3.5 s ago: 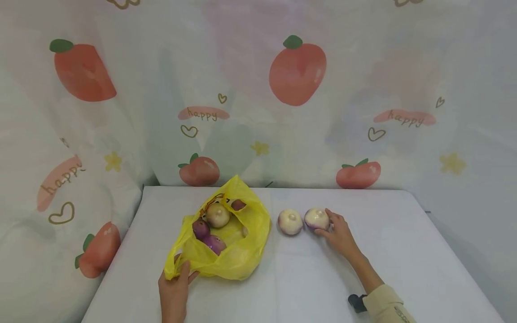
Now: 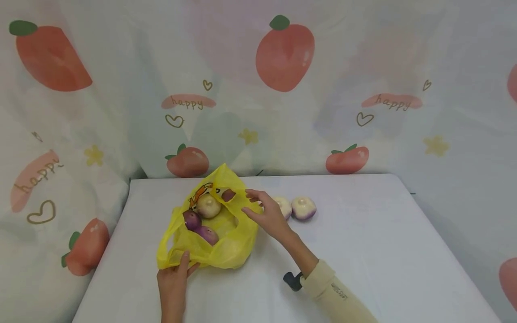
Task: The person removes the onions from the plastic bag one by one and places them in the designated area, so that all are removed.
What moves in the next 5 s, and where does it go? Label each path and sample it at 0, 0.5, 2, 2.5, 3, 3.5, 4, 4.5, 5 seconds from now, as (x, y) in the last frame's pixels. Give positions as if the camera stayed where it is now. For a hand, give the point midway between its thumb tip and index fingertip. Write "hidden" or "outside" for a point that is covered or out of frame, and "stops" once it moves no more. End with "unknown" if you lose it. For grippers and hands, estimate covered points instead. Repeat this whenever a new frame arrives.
purple and white onion: (208, 235) (208, 235) (207, 236) (204, 234) (206, 235) (207, 229) (216, 215) (223, 211) (223, 221)
left hand: (192, 246) (194, 247) (195, 248) (197, 247) stops
right hand: (254, 200) (239, 205) (214, 238) (211, 233) (217, 237) (217, 230) (227, 216) (237, 204) (234, 217)

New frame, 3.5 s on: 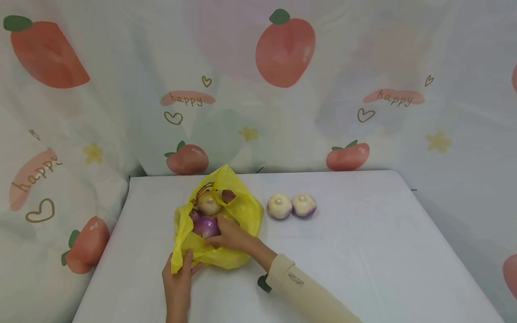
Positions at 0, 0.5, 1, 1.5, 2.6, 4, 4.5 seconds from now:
purple and white onion: (208, 227) (216, 213) (224, 209) (224, 219) (257, 210) (321, 195) (332, 200)
right hand: (217, 228) (227, 213) (237, 201) (234, 214) (270, 209) (333, 195) (345, 199)

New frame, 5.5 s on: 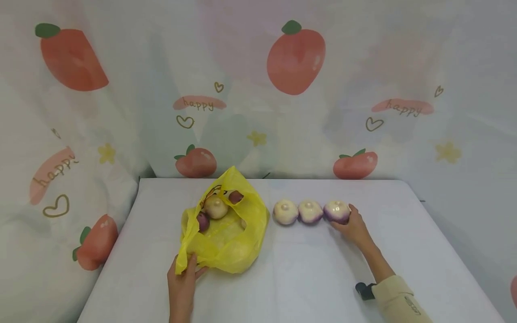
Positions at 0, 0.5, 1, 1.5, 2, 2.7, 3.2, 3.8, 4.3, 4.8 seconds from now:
right hand: (350, 214) (355, 204) (330, 190) (291, 190) (260, 194) (229, 210) (212, 213) (211, 213) (210, 224) (213, 220)

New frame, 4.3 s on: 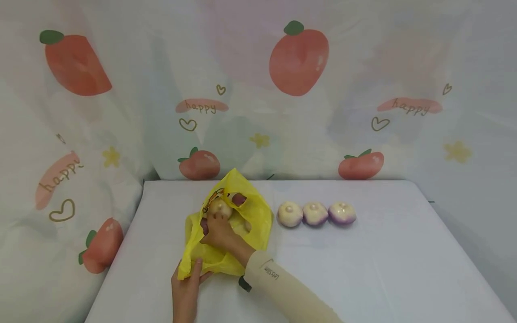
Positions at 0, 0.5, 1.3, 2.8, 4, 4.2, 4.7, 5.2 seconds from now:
purple and white onion: (206, 226) (207, 224) (223, 209) (262, 201) (299, 199) (305, 200) (323, 198) (347, 200)
right hand: (213, 226) (216, 222) (233, 206) (272, 199) (310, 197) (316, 198) (335, 198) (360, 200)

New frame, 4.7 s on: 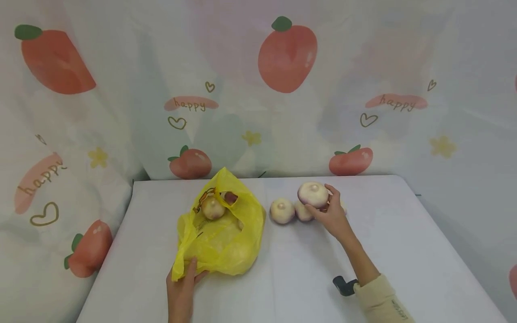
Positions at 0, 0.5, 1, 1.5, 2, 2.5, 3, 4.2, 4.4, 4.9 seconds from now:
purple and white onion: (313, 195) (337, 196) (356, 198) (361, 206) (361, 212) stops
right hand: (326, 195) (350, 195) (366, 197) (374, 205) (374, 211) (375, 214) (373, 209) (279, 195) (266, 195) (247, 199)

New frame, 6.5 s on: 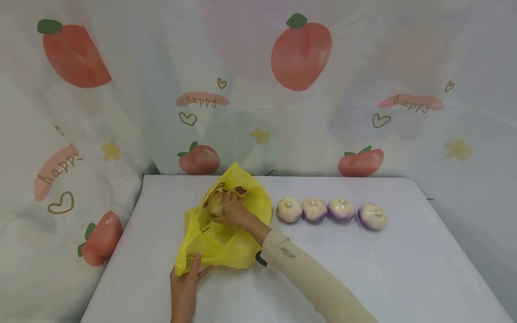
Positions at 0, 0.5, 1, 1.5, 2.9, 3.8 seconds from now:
purple and white onion: (217, 205) (216, 210) (215, 216) (218, 213) (237, 208) (270, 208)
right hand: (229, 205) (224, 209) (223, 213) (230, 215) (247, 208) (282, 208)

